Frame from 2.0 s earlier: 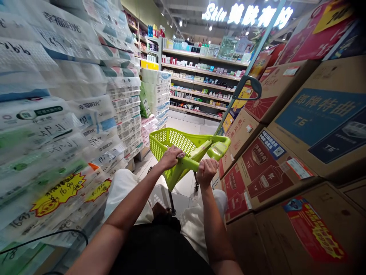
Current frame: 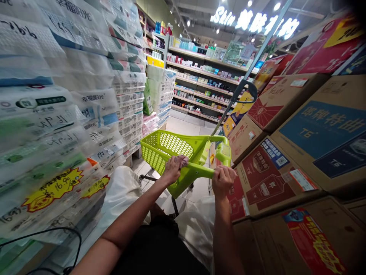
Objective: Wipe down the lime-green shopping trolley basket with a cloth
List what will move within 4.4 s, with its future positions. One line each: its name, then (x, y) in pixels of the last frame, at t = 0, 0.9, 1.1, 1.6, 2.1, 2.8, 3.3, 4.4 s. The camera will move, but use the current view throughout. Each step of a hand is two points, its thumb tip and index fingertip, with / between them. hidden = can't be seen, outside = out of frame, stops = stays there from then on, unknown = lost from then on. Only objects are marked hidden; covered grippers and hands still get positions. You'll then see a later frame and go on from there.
pinkish-grey cleaning cloth: (182, 162) (174, 159) (174, 159) (160, 155) (160, 157) (160, 161) (166, 159) (195, 155)
left hand: (177, 169)/(186, 159) (170, 163)/(176, 155) (166, 162)/(173, 154) (156, 157)/(162, 150) unknown
right hand: (218, 169)/(213, 171) (196, 162)/(195, 163) (196, 159)/(196, 162) (190, 158)/(190, 162) (191, 158)/(191, 162) (190, 160)/(190, 162) (200, 158)/(199, 161) (219, 160)/(213, 157)

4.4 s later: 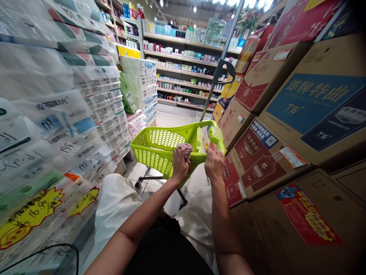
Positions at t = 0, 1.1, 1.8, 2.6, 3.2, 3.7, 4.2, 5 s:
pinkish-grey cleaning cloth: (185, 150) (178, 168) (182, 172) (182, 171) (177, 169) (173, 166) (177, 167) (157, 163)
left hand: (186, 158)/(189, 149) (184, 166)/(178, 163) (184, 171)/(177, 170) (187, 174)/(188, 172) unknown
right hand: (209, 152)/(204, 150) (214, 153)/(205, 152) (215, 154)/(205, 153) (215, 154)/(204, 154) (214, 154)/(204, 155) (213, 156)/(203, 157) stops

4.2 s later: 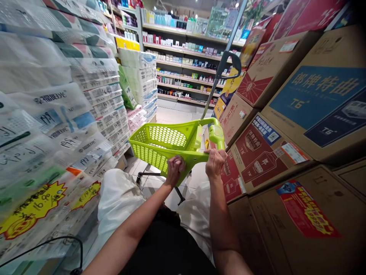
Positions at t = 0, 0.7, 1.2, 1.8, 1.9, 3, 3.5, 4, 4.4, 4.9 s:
lime-green shopping trolley: (173, 147) (173, 147) (173, 148) (173, 149) (173, 148) (173, 149) (173, 150) (174, 152) (175, 153) (177, 154)
pinkish-grey cleaning cloth: (177, 163) (158, 159) (162, 156) (163, 157) (165, 157) hidden (159, 164) (156, 160) (156, 164) (147, 163)
left hand: (178, 167)/(180, 163) (161, 163)/(161, 157) (165, 160)/(165, 154) (165, 164)/(167, 159) (166, 164)/(168, 159) unknown
right hand: (213, 152)/(204, 154) (212, 152)/(204, 155) (212, 153)/(204, 156) (212, 153)/(204, 156) (212, 153)/(205, 157) (220, 150)/(209, 154) (183, 151)/(183, 154) (186, 152)/(188, 158) (193, 151)/(193, 156) (194, 152)/(194, 157)

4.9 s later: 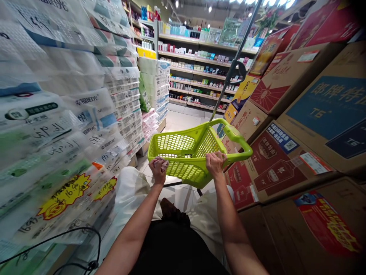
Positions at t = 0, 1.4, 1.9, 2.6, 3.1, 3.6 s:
lime-green shopping trolley: (190, 155) (189, 156) (190, 153) (194, 151) (196, 148) (197, 149)
pinkish-grey cleaning cloth: (161, 163) hidden (149, 161) (158, 161) (167, 164) hidden
right hand: (207, 154)/(207, 160) (191, 158)/(191, 160) (182, 160)/(184, 164) (187, 158)/(189, 163) (188, 163)/(187, 168) (189, 164)/(189, 169)

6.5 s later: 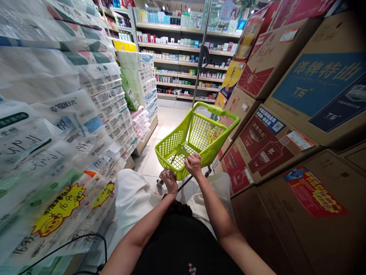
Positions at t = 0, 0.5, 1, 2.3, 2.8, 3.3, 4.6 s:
pinkish-grey cleaning cloth: hidden (184, 174) (164, 162) hidden (166, 163) hidden (170, 144)
right hand: (186, 159)/(187, 164) (189, 158)/(189, 164) (186, 158)/(187, 165) (184, 168)/(187, 174) (192, 164)/(195, 172) (188, 166)/(190, 172) (193, 167)/(196, 174)

